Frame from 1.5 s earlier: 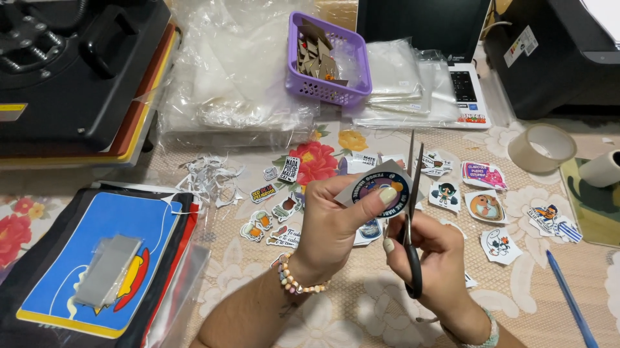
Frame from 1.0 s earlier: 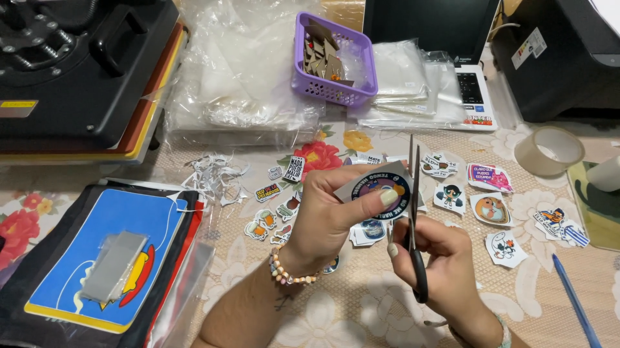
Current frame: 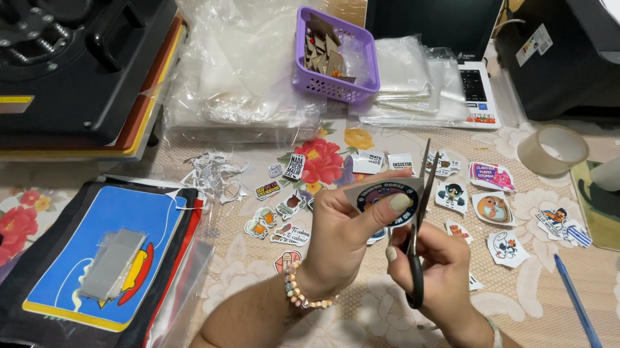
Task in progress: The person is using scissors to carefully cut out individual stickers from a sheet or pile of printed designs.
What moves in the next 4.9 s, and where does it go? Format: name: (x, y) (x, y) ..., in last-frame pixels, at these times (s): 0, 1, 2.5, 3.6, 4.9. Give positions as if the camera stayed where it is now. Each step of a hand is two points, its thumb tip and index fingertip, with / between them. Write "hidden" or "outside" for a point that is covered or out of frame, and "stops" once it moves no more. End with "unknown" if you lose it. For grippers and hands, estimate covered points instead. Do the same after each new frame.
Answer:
left hand: (404, 200)/(409, 180) (403, 200)/(407, 191) (407, 206)/(405, 213) (398, 209)/(399, 202) (406, 209)/(396, 220)

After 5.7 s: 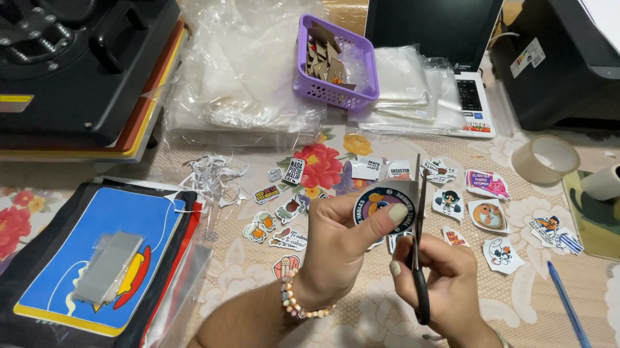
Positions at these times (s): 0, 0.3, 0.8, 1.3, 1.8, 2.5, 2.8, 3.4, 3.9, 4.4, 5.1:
black-handled scissors: (416, 246) (419, 244) (421, 246) (421, 250) (422, 248) (421, 252) (424, 250) (425, 249) (421, 253) (422, 253) (433, 245)
round dark blue cartoon sticker: (385, 210) (389, 214) (387, 213) (384, 213) (391, 220) (384, 218) (388, 214) (391, 220) (385, 223) (388, 232) (403, 223)
left hand: (403, 212)/(406, 196) (410, 216)/(411, 217) (404, 215)/(404, 220) (405, 219)/(408, 201) (413, 222)/(416, 219) (404, 225)/(409, 207) (407, 214)/(414, 202) (410, 221)/(418, 208) (404, 229)/(410, 215) (407, 239)/(412, 225) (414, 224)/(421, 207)
right hand: (393, 262)/(401, 268) (395, 260)/(402, 261) (397, 262)/(403, 265) (400, 268)/(401, 265) (399, 263)/(404, 264) (399, 267)/(405, 270) (403, 268)/(401, 254) (403, 265)/(405, 256) (400, 269)/(405, 270) (399, 267)/(405, 273) (408, 261)/(411, 262)

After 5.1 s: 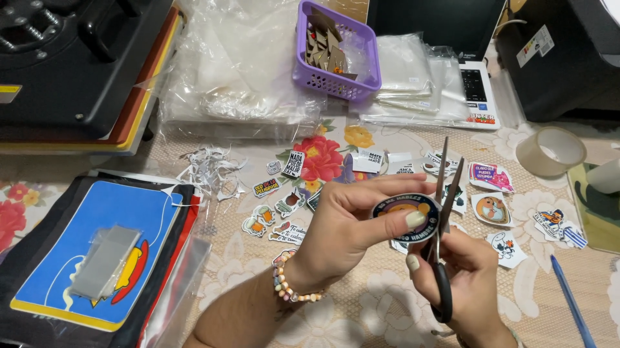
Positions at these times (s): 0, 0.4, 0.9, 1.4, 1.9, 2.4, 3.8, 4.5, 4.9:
black-handled scissors: (436, 240) (438, 242) (436, 240) (434, 242) (510, 249) (370, 258) (478, 235) (451, 237) (447, 232)
round dark blue cartoon sticker: (406, 217) (401, 211) (401, 214) (396, 214) (318, 208) (324, 261) (328, 257) stops
white MATE MATE MATE text sticker: (367, 160) (367, 160) (367, 160) (367, 160) (367, 160) (367, 160) (367, 160) (371, 159) (380, 133)
left hand: (418, 219)/(425, 201) (415, 210)/(423, 194) (415, 214)/(411, 216) (408, 216)/(396, 225) (334, 208)/(336, 190) (333, 263)/(335, 250) (352, 217)/(348, 208) (363, 157)/(364, 150) (367, 134)/(369, 128)
right hand: (410, 255)/(413, 257) (412, 259)/(419, 263) (409, 257)/(413, 258) (410, 261)/(413, 260) (463, 265)/(464, 265) (344, 271)/(354, 261) (443, 234)/(461, 227) (421, 244)/(434, 236) (417, 239)/(429, 234)

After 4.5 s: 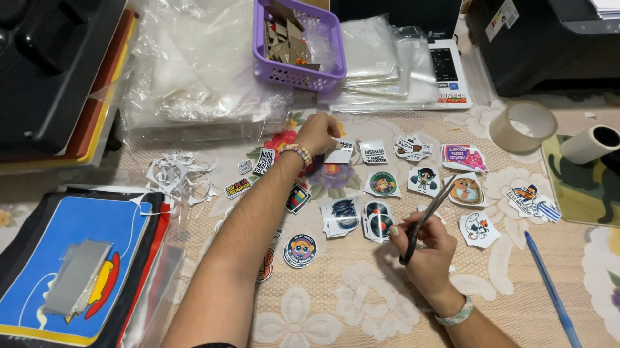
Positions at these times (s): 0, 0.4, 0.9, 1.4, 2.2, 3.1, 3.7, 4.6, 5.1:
black-handled scissors: (422, 220) (417, 216) (428, 166) (435, 172) (425, 192) (342, 218) (349, 227) (352, 236) (395, 236)
white MATE MATE MATE text sticker: (340, 149) (340, 122) (318, 155) (305, 192) (285, 197) (245, 194) (245, 201) (249, 214) (239, 216)
left hand: (338, 147)/(337, 140) (335, 124)/(336, 117) (332, 170)/(332, 170) (336, 191)/(338, 181) (325, 193)/(311, 217) (315, 190)/(304, 212) (319, 200)/(320, 207) (322, 211)/(327, 214) (320, 211)/(323, 210)
right hand: (393, 230)/(406, 221) (389, 226)/(401, 219) (369, 178)/(398, 161) (371, 183)/(404, 169) (363, 199)/(393, 183) (310, 243)/(324, 243) (316, 254)/(327, 253) (318, 265)/(330, 259) (353, 262)/(361, 230)

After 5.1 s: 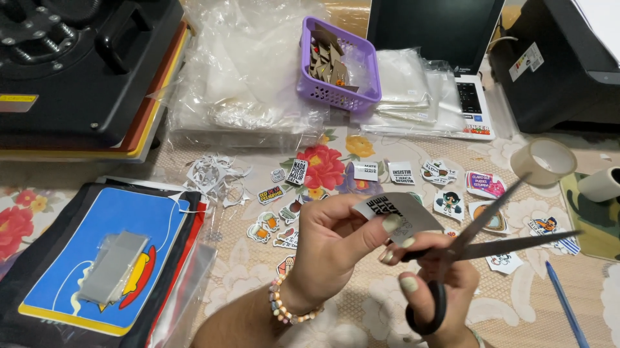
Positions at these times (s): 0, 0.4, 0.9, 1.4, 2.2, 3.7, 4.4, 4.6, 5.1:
black-handled scissors: (449, 254) (495, 233) (466, 247) (409, 262) (402, 264) (410, 258) stops
white MATE MATE MATE text sticker: (397, 217) (412, 231) (387, 224) (382, 224) (385, 228) (388, 234) (388, 233) (389, 233) (394, 238)
left hand: (393, 223)/(393, 222) (405, 236)/(403, 231) (400, 221)/(406, 207) (398, 215)/(402, 204) (395, 222)/(404, 214) (402, 225)/(400, 231) (401, 228)/(402, 232) (402, 229)/(401, 232) (407, 230)/(405, 236)
right hand: (408, 276)/(411, 246) (427, 236)/(451, 222) (398, 246)/(423, 237) (377, 294)/(385, 278) (376, 296)/(379, 267) (376, 285)/(390, 279) (376, 283)/(389, 272) (376, 284)/(389, 271) (380, 280)/(393, 274)

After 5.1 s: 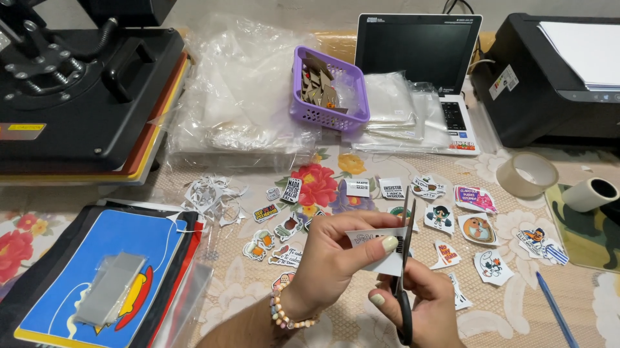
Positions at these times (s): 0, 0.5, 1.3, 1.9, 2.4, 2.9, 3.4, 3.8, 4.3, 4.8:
black-handled scissors: (402, 271) (405, 268) (418, 261) (409, 258) (407, 261) (407, 262) (411, 264) stops
white MATE MATE MATE text sticker: (379, 249) (382, 251) (396, 245) (390, 245) (379, 242) (382, 241) (386, 242) (395, 241) (391, 236) (391, 236)
left hand: (390, 242)/(389, 247) (393, 244)/(393, 247) (403, 250)/(407, 252) (404, 251)/(408, 236) (397, 239)/(373, 264) (397, 241)/(392, 248) (405, 243)/(374, 267) (405, 242)/(405, 260) (400, 239)/(393, 262) (399, 241)/(400, 250)
right hand: (371, 293)/(383, 287) (374, 289)/(384, 279) (387, 272)/(392, 251) (384, 269)/(388, 265) (380, 276)/(387, 268) (380, 277)/(389, 271) (384, 277)/(395, 281) stops

